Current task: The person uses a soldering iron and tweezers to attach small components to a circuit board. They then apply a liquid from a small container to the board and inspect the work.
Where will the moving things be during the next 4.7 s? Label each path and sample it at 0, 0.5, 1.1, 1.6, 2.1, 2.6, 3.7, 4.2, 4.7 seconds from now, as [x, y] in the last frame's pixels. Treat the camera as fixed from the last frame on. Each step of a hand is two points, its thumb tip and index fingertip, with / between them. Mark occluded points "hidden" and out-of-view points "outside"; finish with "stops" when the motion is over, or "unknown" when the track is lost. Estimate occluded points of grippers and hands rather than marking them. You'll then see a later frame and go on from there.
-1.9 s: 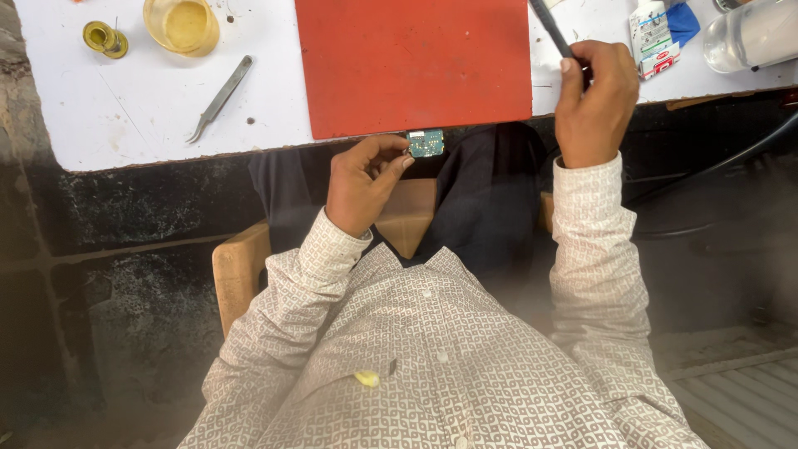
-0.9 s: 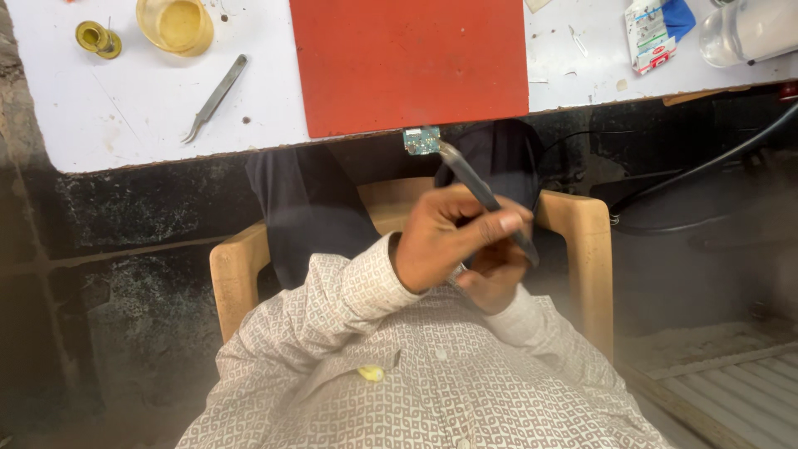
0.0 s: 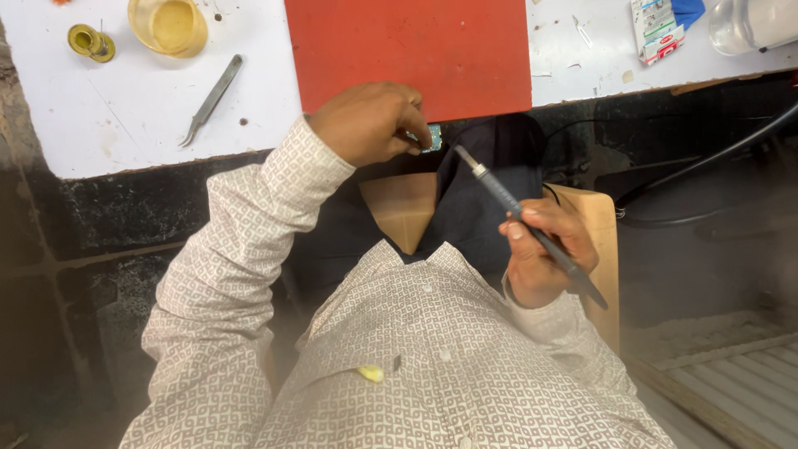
grey soldering iron: [524, 218] [488, 233] [447, 227] [446, 225] [445, 225] [445, 223] [797, 151] outside outside
tiny round black component: hidden hidden [410, 143] [411, 143] [410, 143] [411, 143] [158, 78] [151, 72] [151, 72]
left hand: [414, 150]/[426, 140] [414, 143]/[417, 140] [420, 139]/[422, 134] [421, 139]/[423, 134] [421, 139]/[424, 134] [421, 138]/[425, 134] [152, 81]/[152, 65] [137, 78]/[140, 70] [147, 111]/[147, 105]
right hand: [512, 223]/[531, 211] [475, 229]/[490, 214] [436, 216]/[446, 213] [434, 211]/[443, 206] [432, 209]/[441, 205] [431, 208]/[439, 204] [794, 184]/[771, 178] unknown

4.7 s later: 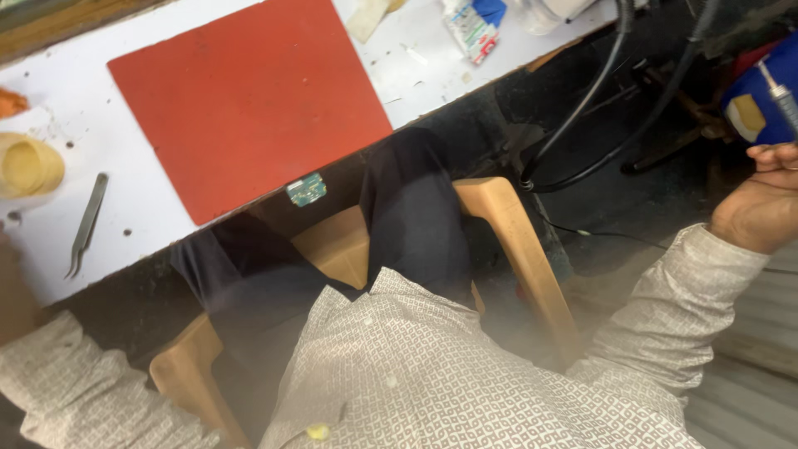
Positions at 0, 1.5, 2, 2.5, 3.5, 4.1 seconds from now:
left hand: [40, 246]/[38, 240] [30, 259]/[28, 245] [14, 244]/[12, 233] [2, 243]/outside [291, 194]/[280, 173] [295, 200]/[286, 180]

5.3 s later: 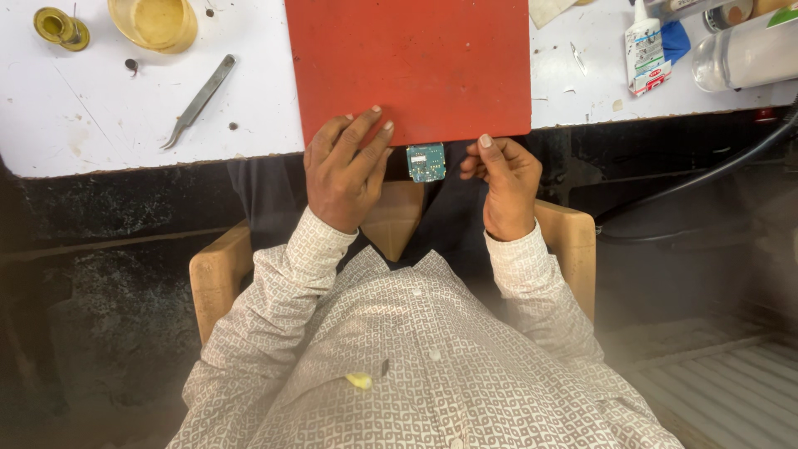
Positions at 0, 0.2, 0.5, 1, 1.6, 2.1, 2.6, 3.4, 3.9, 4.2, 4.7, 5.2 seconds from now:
curved metal tweezers: [201, 100] [201, 100] [201, 100] [201, 100] [157, 104] [107, 98] stops
round yellow flux container: [155, 19] [155, 19] [155, 19] [155, 19] [155, 19] [157, 21] [231, 68] [341, 173] [355, 181] [370, 185] [372, 193] [373, 192]
small thin metal blade: [579, 57] [579, 57] [579, 57] [565, 96] [589, 121] [601, 142] [548, 162] [438, 197] [434, 182] [420, 162] [400, 158] [400, 178]
left hand: [384, 147]/[388, 126] [373, 163]/[378, 149] [366, 189]/[369, 178] [304, 168]/[294, 158] [139, 119]/[126, 101] [205, 48]/[78, 2] [284, 95]/[183, 36] [313, 174]/[343, 111] [312, 151]/[368, 125] [328, 134]/[379, 157] [340, 140]/[381, 171] [345, 140]/[369, 172]
right hand: [486, 140]/[475, 151] [506, 141]/[495, 151] [578, 90]/[591, 77] [558, 133]/[573, 110] [593, 121]/[603, 126] [597, 153]/[615, 160] [551, 167]/[568, 161] [448, 205]/[458, 193] [444, 185]/[450, 179] [436, 162]/[436, 162] [419, 158]/[415, 156] [419, 173]/[417, 172]

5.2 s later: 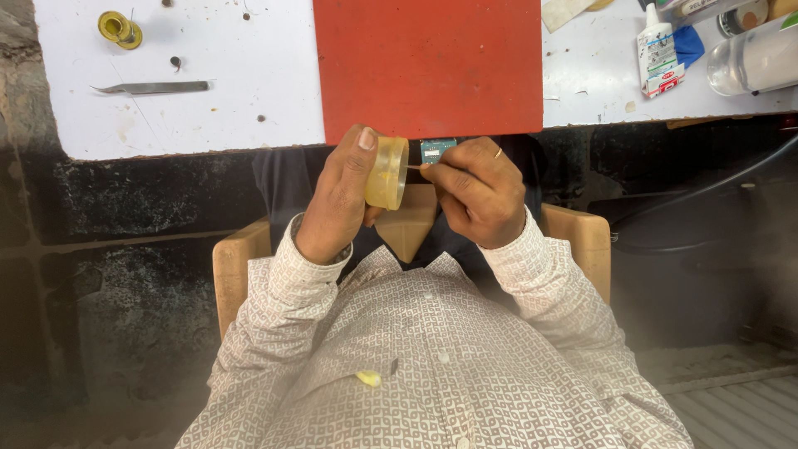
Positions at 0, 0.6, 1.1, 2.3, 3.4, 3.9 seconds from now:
round yellow flux container: [387, 172] [390, 174] [393, 169] [406, 174] stops
small thin metal blade: [414, 167] [416, 166] [415, 183] [422, 183] hidden hidden
left hand: [363, 131]/[385, 165] [372, 141]/[393, 162] [380, 159]/[405, 132] [387, 183]/[414, 137] [389, 190]/[420, 149] [381, 193]/[412, 162]
right hand: [433, 167]/[430, 164] [433, 170]/[428, 167] [438, 189]/[429, 182] [440, 192]/[433, 181] [437, 200]/[430, 187] [435, 203]/[426, 188]

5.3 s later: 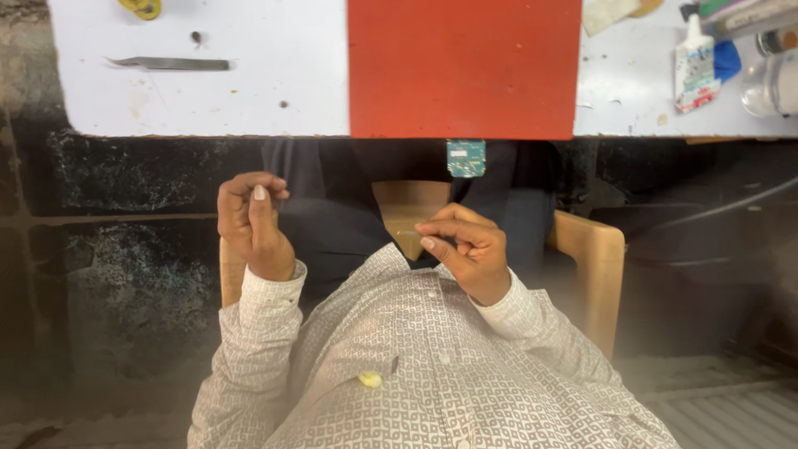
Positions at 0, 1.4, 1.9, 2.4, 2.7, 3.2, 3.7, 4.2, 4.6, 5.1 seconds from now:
round yellow flux container: hidden [289, 122] [290, 122] [280, 129] [247, 144] [162, 185] [360, 221] [442, 214] [452, 184] [427, 183]
small thin metal blade: [409, 232] hidden hidden hidden hidden [296, 212] hidden hidden hidden [471, 163]
left hand: [258, 186]/[264, 180] [306, 132]/[306, 120] [310, 132]/[302, 110] [296, 128]/[297, 119] [275, 131]/[264, 114] [227, 229]/[186, 200] [364, 299]/[350, 251] [437, 250]/[422, 237] [452, 221]/[423, 153] [434, 220]/[404, 148]

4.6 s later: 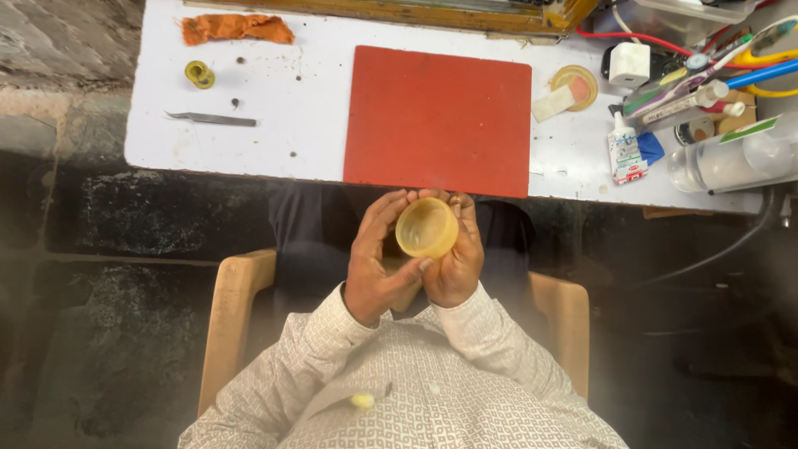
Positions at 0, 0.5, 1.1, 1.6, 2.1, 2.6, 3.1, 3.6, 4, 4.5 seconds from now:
round yellow flux container: [426, 228] [403, 223] [385, 233] [390, 235] [392, 236] [393, 234] [392, 223] [393, 238] stops
small thin metal blade: hidden [444, 213] [406, 235] [401, 246] [404, 240] [408, 233] [407, 224] [401, 221] [394, 231] [398, 221]
left hand: [426, 261]/[403, 201] [409, 256]/[386, 194] [370, 239]/[395, 196] [374, 241]/[401, 196] [373, 241]/[403, 198] [372, 244]/[403, 197] [354, 210]/[398, 195] [354, 204]/[410, 220] [357, 205]/[408, 214] [360, 200]/[413, 218]
right hand: [461, 206]/[452, 199] [458, 220]/[461, 212] [421, 241]/[417, 230] [415, 254]/[408, 242] [414, 244]/[409, 232] [420, 244]/[414, 233] [420, 234]/[423, 225] [415, 232]/[417, 225] [406, 242]/[404, 235] [409, 230]/[408, 227]

